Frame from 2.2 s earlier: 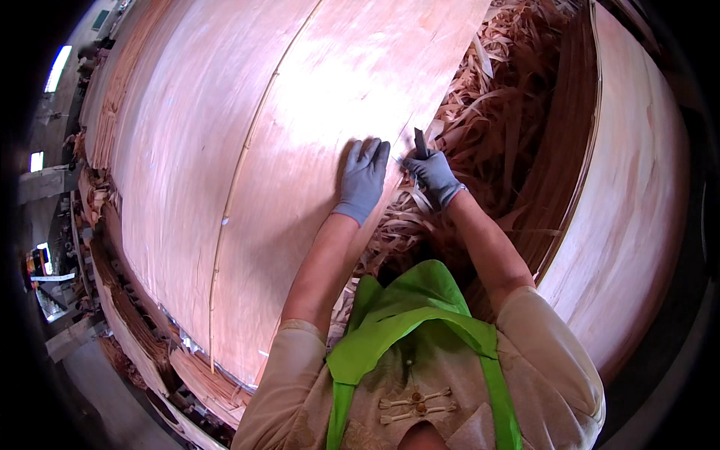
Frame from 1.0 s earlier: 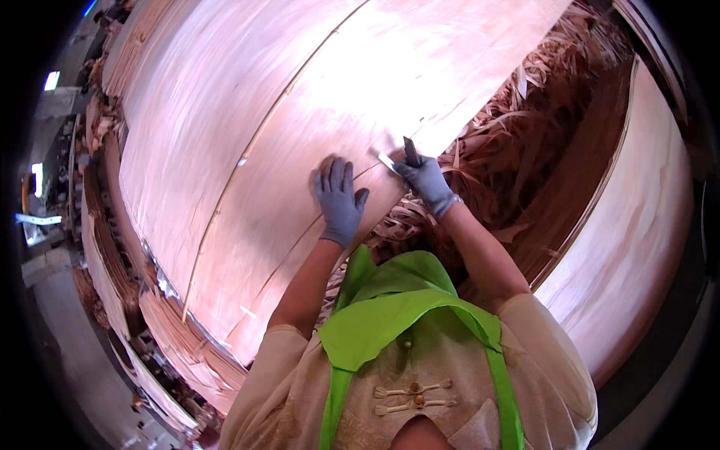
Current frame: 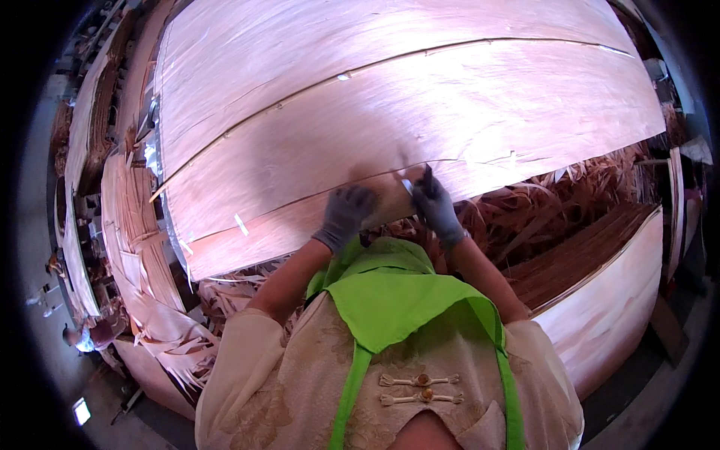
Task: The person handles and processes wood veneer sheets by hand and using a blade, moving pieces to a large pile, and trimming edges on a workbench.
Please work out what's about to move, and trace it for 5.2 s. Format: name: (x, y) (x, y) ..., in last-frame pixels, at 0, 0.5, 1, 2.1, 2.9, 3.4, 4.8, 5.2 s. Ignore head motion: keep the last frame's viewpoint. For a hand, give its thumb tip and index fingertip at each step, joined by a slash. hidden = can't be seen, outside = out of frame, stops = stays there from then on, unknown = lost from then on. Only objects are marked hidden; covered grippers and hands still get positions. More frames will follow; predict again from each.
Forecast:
large wood veneer sheet: (360, 96) (360, 96) (360, 96) (360, 96) (360, 96) (360, 96) (206, 32) (259, 7)
dark trimming knife: (428, 180) (449, 169) (530, 158) hidden (157, 229) (184, 177) hidden hidden
long thin bamboo stick: (343, 75) (343, 75) (343, 75) (343, 75) (343, 75) (343, 75) (396, 48) (313, 77)
small white tape strip: (407, 186) (427, 170) (444, 156) (444, 156) (444, 156) (444, 156) hidden hidden
left hand: (365, 208)/(374, 193) (383, 186)/(393, 173) (375, 191)/(386, 177) (300, 277)/(293, 256) (187, 286)/(182, 278) (198, 339)/(200, 342) (166, 55)/(169, 48) (197, 16)/(200, 15)
right hand: (415, 189)/(414, 184) (439, 167)/(441, 166) (511, 159)/(512, 161) unknown

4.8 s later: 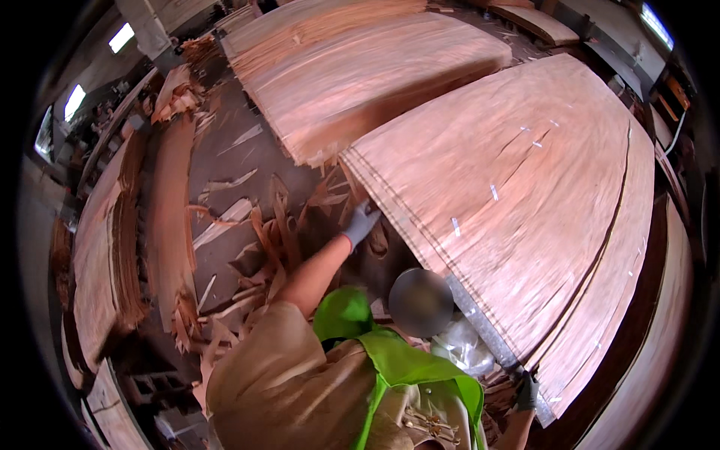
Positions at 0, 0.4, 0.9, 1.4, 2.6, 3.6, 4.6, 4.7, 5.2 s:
large wood veneer sheet: (529, 202) (529, 188) (551, 182) (572, 212) (578, 250) (609, 338) (624, 378) (627, 380) (633, 395)
long thin bamboo stick: (616, 214) (596, 249) (536, 169) hidden (536, 156) hidden (631, 433) (632, 433) hidden
left hand: (380, 214)/(369, 200) (366, 155)/(360, 152) (387, 137)/(391, 129) (519, 275)/(517, 266) (422, 310)/(435, 313) (485, 432)/(486, 432) (552, 389)/(555, 381) (562, 394)/(562, 386) (606, 435)/(609, 426)
right hand: (526, 371)/(522, 376) (503, 360)/(500, 370) (436, 261)/(434, 269) (411, 253)/(411, 253) (477, 254)/(478, 263) outside unknown

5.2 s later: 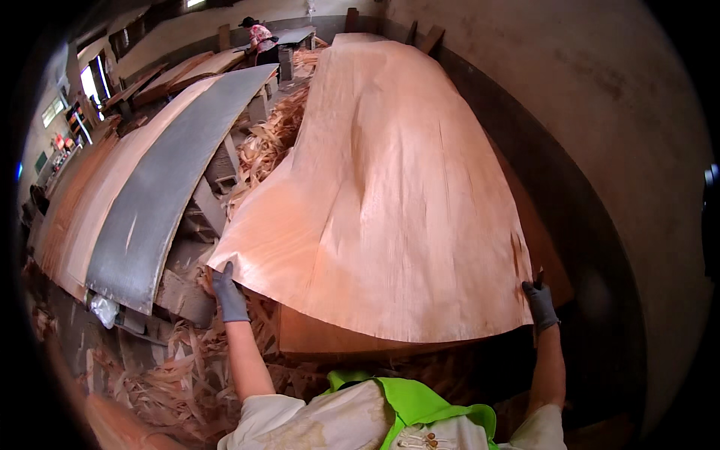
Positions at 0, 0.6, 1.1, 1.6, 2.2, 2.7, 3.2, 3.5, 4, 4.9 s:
large wood veneer sheet: (399, 191) (424, 189) (432, 198) (427, 201) (409, 239) (410, 246) (400, 249) (396, 250) (418, 260) (438, 262)
dark trimming knife: (539, 280) (560, 268) (558, 274) (553, 268) (549, 284) (548, 295) (545, 294) (544, 291) stops
narrow veneer scrap: hidden hidden (292, 341) (279, 331) (296, 336) (301, 335) (287, 397) (290, 369) hidden hidden
left hand: (230, 263)/(227, 254) (317, 307)/(294, 300) (336, 336)/(328, 335) (298, 327)/(281, 328) (314, 341)/(304, 343) (311, 342)/(301, 346) (310, 417)/(304, 418) (327, 379)/(322, 378) (317, 349)/(313, 349) (274, 347)/(279, 354)
right hand: (524, 284)/(525, 280) (553, 268)/(557, 263) (553, 277)/(556, 270) (549, 268)/(551, 265) (547, 281)/(547, 281) (541, 298)/(539, 297) (540, 293)/(539, 294) (539, 294)/(539, 291) (540, 298)/(542, 291) (535, 296)/(537, 295)

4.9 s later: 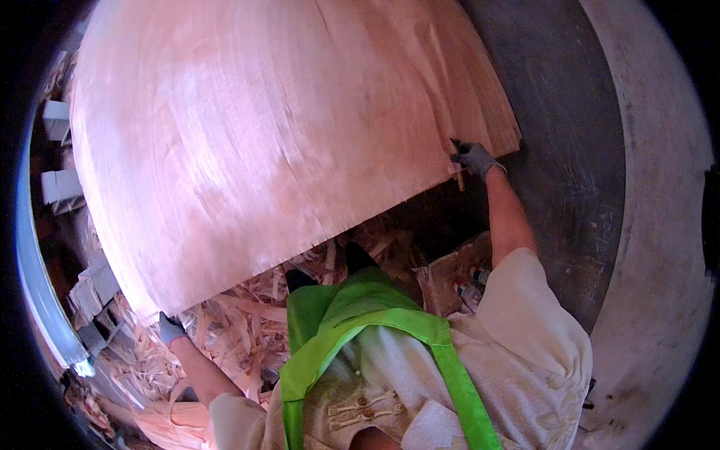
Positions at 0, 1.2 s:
large wood veneer sheet: (270, 124) (251, 18)
long thin bamboo stick: (438, 84) (437, 20)
left hand: (156, 312)/(164, 314) (266, 251)/(250, 231)
right hand: (450, 156)/(455, 150) (474, 200)/(476, 200)

